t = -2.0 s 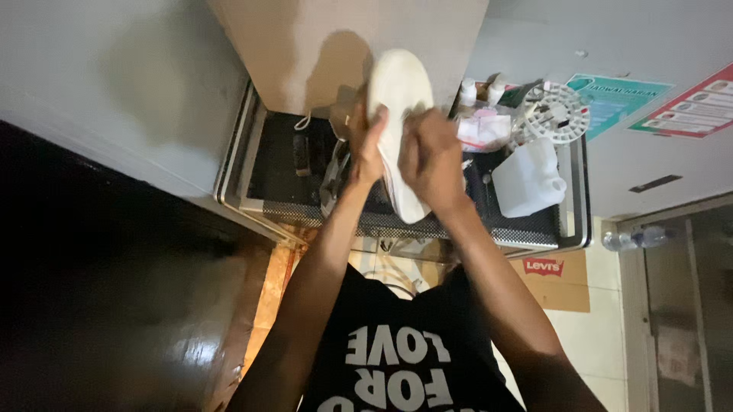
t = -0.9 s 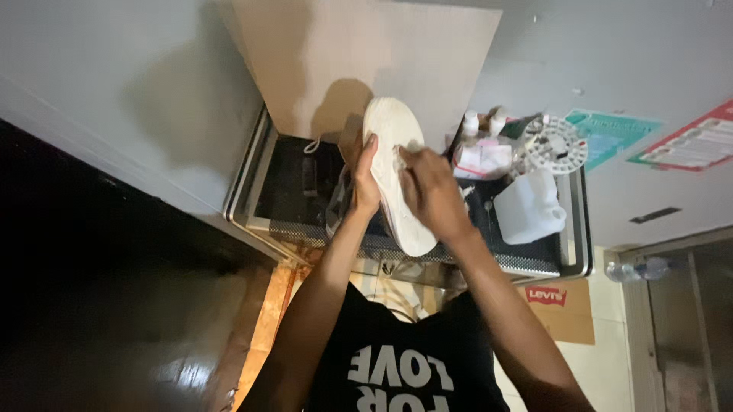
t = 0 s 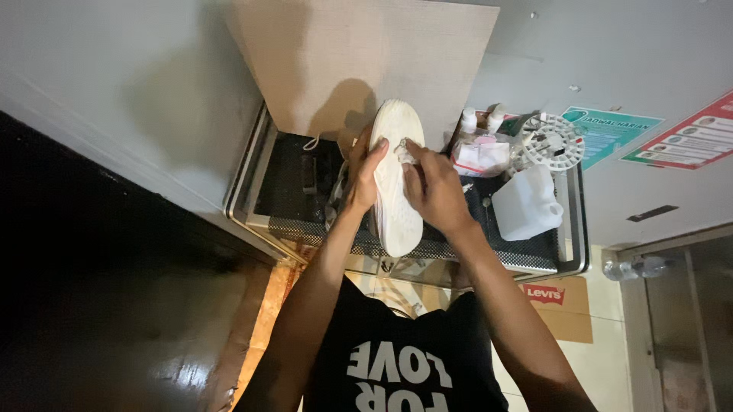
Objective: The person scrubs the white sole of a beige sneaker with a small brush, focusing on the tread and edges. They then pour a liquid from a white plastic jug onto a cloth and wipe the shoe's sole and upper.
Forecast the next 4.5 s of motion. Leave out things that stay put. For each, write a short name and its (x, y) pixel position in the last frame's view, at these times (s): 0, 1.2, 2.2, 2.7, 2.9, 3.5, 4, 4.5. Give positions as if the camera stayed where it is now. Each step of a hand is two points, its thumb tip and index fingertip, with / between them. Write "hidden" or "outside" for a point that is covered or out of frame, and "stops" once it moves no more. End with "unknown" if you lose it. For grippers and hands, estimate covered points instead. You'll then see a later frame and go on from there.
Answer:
beige sneaker with white sole: (395, 179) (392, 182) (380, 177) (393, 194) (396, 196) stops
small crumpled white cloth: (404, 152) (402, 175) (380, 181) (406, 150) (413, 143) (433, 122) (415, 176) (395, 173)
left hand: (387, 146)/(388, 122) (381, 153)/(376, 127) (364, 153)/(364, 121) (388, 169)/(396, 137) (398, 170)/(402, 133) (393, 168)/(402, 138) (402, 171)/(411, 139) (386, 156)/(388, 140)
right hand: (406, 169)/(406, 151) (400, 182)/(396, 172) (383, 193)/(380, 185) (401, 168)/(400, 163) (405, 159)/(406, 151) (443, 142)/(436, 144) (412, 185)/(413, 193) (388, 183)/(398, 176)

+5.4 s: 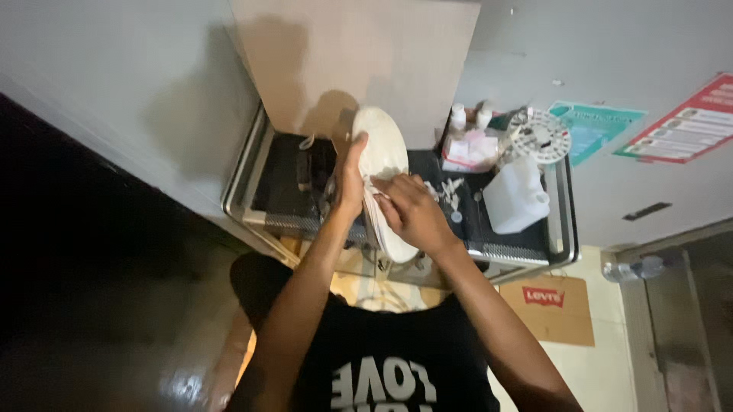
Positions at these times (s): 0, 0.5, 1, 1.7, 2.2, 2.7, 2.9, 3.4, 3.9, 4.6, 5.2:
beige sneaker with white sole: (381, 180) (377, 173) (369, 171) (376, 189) (385, 183) (386, 166) (391, 182) (386, 171) (364, 160) stops
small crumpled white cloth: (372, 187) (380, 180) (373, 192) (382, 169) (389, 165) (375, 187) (377, 150) hidden hidden (378, 162) (385, 192)
left hand: (362, 135)/(359, 122) (367, 149)/(368, 135) (355, 153)/(347, 129) (365, 161)/(364, 134) (383, 157)/(385, 130) (370, 152)/(369, 123) (372, 153)/(380, 125) (370, 146)/(379, 120) (349, 129)/(348, 111) (361, 134)/(360, 109) (358, 147)/(343, 112)
right hand: (377, 201)/(370, 190) (384, 199)/(384, 190) (372, 200)/(378, 202) (382, 179)/(383, 169) (393, 174)/(388, 173) (377, 196)/(373, 197) (382, 162)/(381, 161) (401, 148)/(401, 156) (368, 205)/(371, 207) (380, 169)/(377, 178) (386, 196)/(386, 196)

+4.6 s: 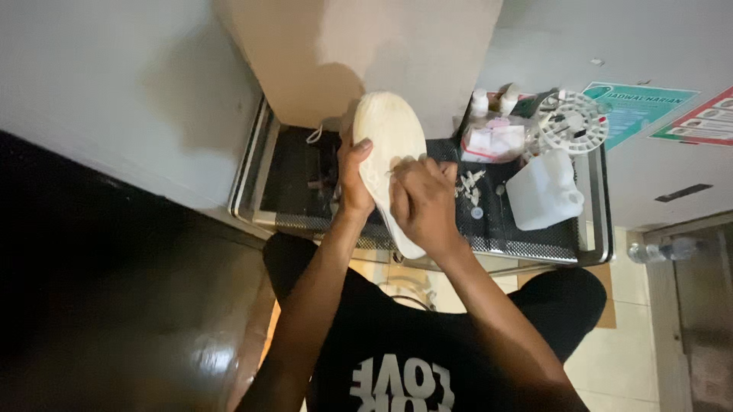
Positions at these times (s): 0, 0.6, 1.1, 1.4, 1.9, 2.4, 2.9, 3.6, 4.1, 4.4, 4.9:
beige sneaker with white sole: (388, 171) (382, 170) (385, 168) (388, 170) (396, 172) (406, 173) (403, 171) (412, 164) (410, 168) (417, 166) (419, 166)
small crumpled white cloth: (393, 174) (402, 203) (410, 180) (411, 186) (425, 199) (430, 200) (429, 200) (433, 194) (430, 196) (438, 197) (436, 191)
left hand: (374, 143)/(371, 111) (371, 159)/(352, 117) (375, 159)/(353, 117) (381, 158)/(356, 118) (402, 190)/(367, 132) (407, 191)/(380, 133) (398, 180)/(370, 123) (411, 180)/(388, 112) (402, 174)/(385, 111) (417, 178)/(397, 116) (418, 177)/(400, 114)
right hand: (396, 182)/(392, 191) (402, 208)/(403, 209) (416, 197)/(406, 193) (414, 203)/(406, 202) (418, 207)/(428, 201) (425, 201)/(430, 203) (422, 204)/(431, 199) (425, 196)/(437, 195) (424, 201)/(435, 200) (429, 193)/(434, 199) (429, 195)/(436, 194)

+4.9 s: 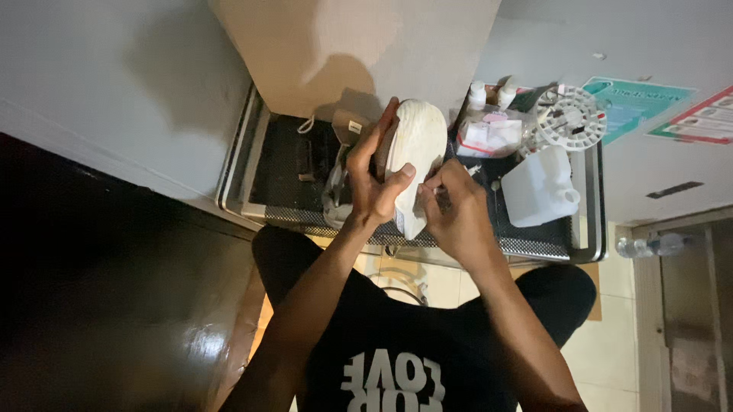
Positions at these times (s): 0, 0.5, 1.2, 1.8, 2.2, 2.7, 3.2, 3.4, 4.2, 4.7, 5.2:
beige sneaker with white sole: (413, 164) (408, 164) (401, 175) (417, 200) (413, 192) (403, 163) (406, 164) (407, 167) (423, 161) (427, 161) (424, 172)
small crumpled white cloth: (431, 189) (429, 190) (436, 182) (432, 141) (434, 152) (425, 142) (416, 182) (420, 168) hidden hidden hidden
left hand: (413, 175)/(394, 108) (405, 170)/(389, 110) (388, 158)/(387, 113) (399, 154)/(417, 125) (389, 140)/(389, 119) (396, 131)/(385, 117) (399, 142)/(402, 131) (407, 138)/(422, 127) (409, 144)/(438, 124) (408, 136)/(449, 117) (442, 148)/(451, 130)
right hand: (424, 192)/(431, 192) (423, 191)/(430, 194) (432, 187)/(439, 183) (421, 137)/(436, 142) (419, 144)/(433, 164) (424, 150)/(433, 135) (415, 191)/(414, 190) (410, 163)/(412, 161) (412, 197)/(412, 196) (414, 198)/(413, 201) (460, 165)/(460, 166)

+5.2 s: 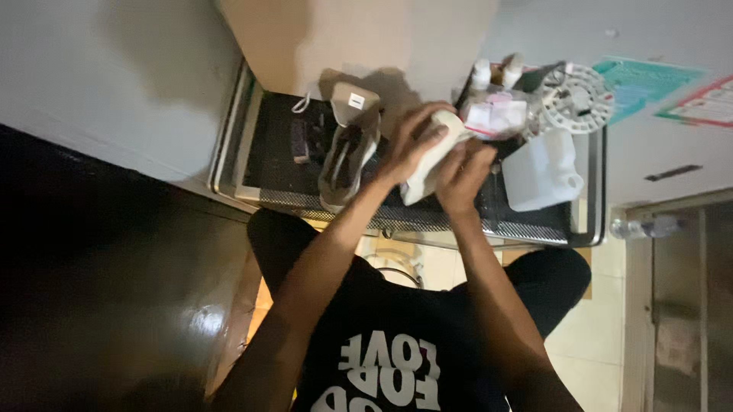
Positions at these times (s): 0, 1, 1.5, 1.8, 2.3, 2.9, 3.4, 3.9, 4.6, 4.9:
small crumpled white cloth: hidden hidden hidden hidden (448, 130) (422, 167) (414, 169) (469, 116) (448, 167) (443, 166)
left hand: (446, 134)/(455, 114) (425, 112)/(456, 100) (405, 107)/(452, 100) (421, 109)/(442, 94) (425, 114)/(444, 97) (409, 111)/(435, 98) (398, 111)/(445, 100) (442, 124)/(462, 108) (425, 113)/(439, 98) (419, 117)/(433, 100)
right hand: (464, 151)/(463, 152) (445, 113)/(450, 111) (438, 131)/(443, 132) (442, 152)/(446, 154) (445, 135)/(450, 136) (420, 175)/(423, 168) (405, 182)/(403, 173) (472, 119)/(473, 127) (444, 161)/(444, 158) (443, 177)/(442, 170)

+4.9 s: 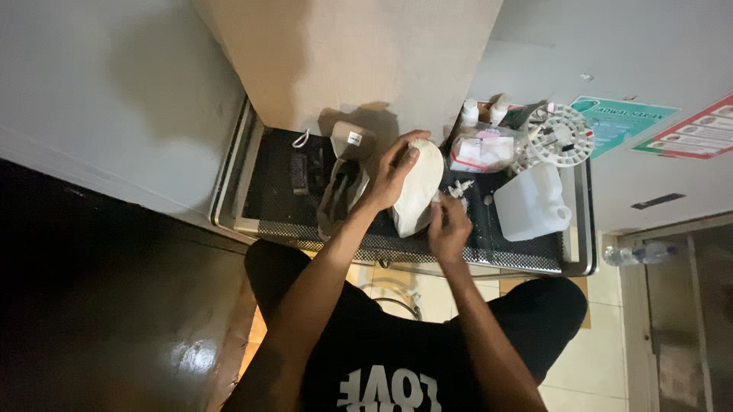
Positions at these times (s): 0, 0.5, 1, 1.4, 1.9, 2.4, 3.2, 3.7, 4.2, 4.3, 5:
beige sneaker with white sole: (415, 185) (417, 183) (417, 179) (422, 186) (422, 193) (420, 191) (421, 196) (420, 195) (424, 192) stops
small crumpled white cloth: (438, 198) hidden hidden hidden hidden hidden (446, 175) (441, 180) (458, 171) (458, 168) (447, 182)
left hand: (415, 153)/(428, 137) (413, 151)/(433, 143) (406, 152)/(429, 142) (408, 153)/(449, 144) (416, 163)/(454, 150) (416, 165)/(437, 157) (430, 173)/(449, 171) (421, 172)/(434, 177) (428, 179)/(442, 177) (429, 175)/(439, 173) (423, 173)/(434, 173)
right hand: (438, 208)/(437, 202) (411, 211)/(410, 210) (400, 210)/(403, 207) (427, 184)/(428, 186) (443, 168)/(450, 177) (435, 198)/(438, 196) (450, 182)/(446, 182) (442, 181)/(439, 186) (455, 168)/(457, 176) (452, 161)/(452, 167) (433, 180)/(437, 185)

